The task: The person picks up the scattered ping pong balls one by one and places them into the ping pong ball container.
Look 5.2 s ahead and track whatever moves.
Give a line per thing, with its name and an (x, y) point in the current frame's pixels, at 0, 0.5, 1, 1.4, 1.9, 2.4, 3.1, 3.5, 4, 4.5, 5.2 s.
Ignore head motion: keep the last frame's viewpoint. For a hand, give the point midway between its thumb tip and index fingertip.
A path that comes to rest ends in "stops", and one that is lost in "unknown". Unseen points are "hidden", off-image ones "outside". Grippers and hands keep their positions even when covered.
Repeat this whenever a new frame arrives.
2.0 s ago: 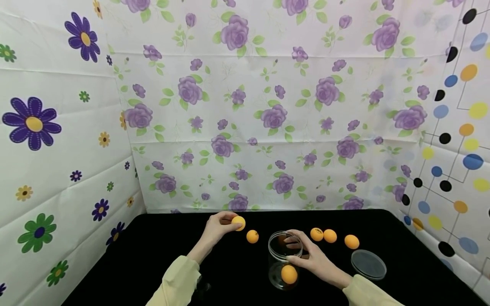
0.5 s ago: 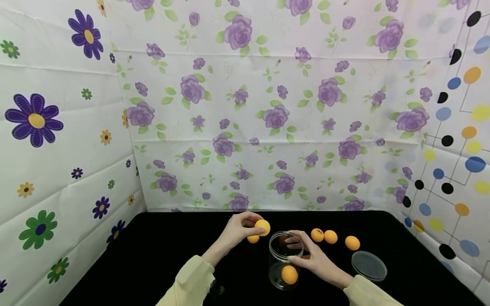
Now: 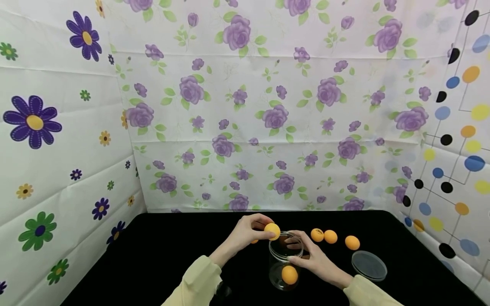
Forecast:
orange ping pong ball: (272, 231) (278, 235) (281, 235) (277, 264) stops
left hand: (270, 226) (277, 229) (279, 230) (279, 229) (276, 226) (264, 220) (256, 221) (253, 224) (250, 226) stops

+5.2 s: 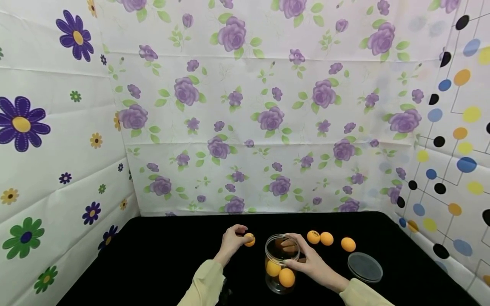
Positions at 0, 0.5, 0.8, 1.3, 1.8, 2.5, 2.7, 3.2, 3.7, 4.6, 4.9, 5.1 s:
orange ping pong ball: (249, 240) (249, 240) (249, 240) (250, 240) (248, 240) (244, 237) (245, 236) (249, 232) (251, 229) (264, 225) (270, 226) (273, 228)
left hand: (247, 231) (248, 233) (248, 233) (249, 237) (247, 236) (243, 233) (244, 232) (248, 228) (248, 225) (263, 221) (268, 221) (271, 223)

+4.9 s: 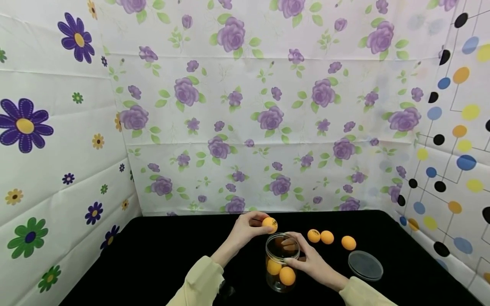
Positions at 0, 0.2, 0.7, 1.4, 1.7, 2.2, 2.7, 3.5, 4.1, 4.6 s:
orange ping pong ball: (269, 225) (273, 227) (278, 232) (277, 234) (276, 270) stops
left hand: (268, 220) (271, 222) (275, 227) (275, 228) (275, 227) (273, 227) (270, 230) (273, 243) stops

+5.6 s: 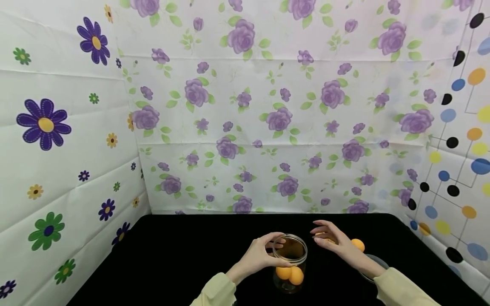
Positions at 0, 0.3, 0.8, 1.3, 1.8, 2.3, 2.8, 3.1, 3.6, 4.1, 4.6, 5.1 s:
right hand: (312, 227) (323, 222) (332, 216) (339, 217) (347, 220) (350, 225) (353, 232) (353, 235) (351, 238) (349, 241) stops

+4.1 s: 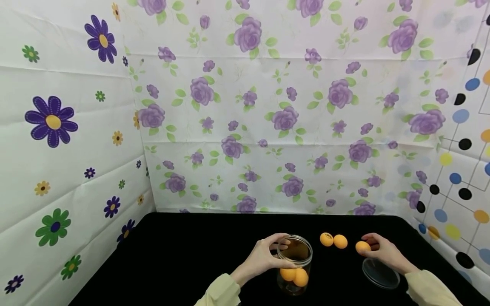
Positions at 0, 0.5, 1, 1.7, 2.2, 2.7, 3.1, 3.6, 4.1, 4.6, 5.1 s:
orange ping pong ball: (363, 248) (363, 248) (364, 247) (362, 244) (356, 242) (349, 238) (341, 235) (332, 233) (324, 232) (315, 231) (307, 234)
right hand: (355, 243) (352, 243) (354, 243) (352, 239) (347, 236) (341, 232) (333, 230) (325, 227) (317, 226) (309, 227) (302, 229)

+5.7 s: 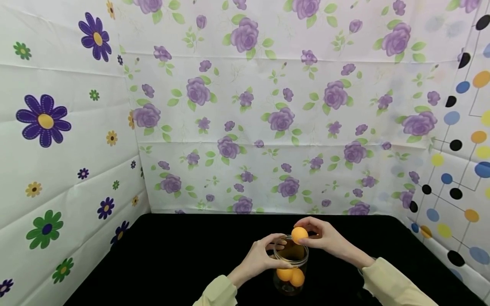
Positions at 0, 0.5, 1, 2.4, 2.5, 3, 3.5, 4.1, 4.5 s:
orange ping pong ball: (299, 235) (294, 260) stops
right hand: (294, 231) (296, 229) (299, 227) (320, 223) (322, 223) (328, 224) (331, 224) (332, 226) (332, 229)

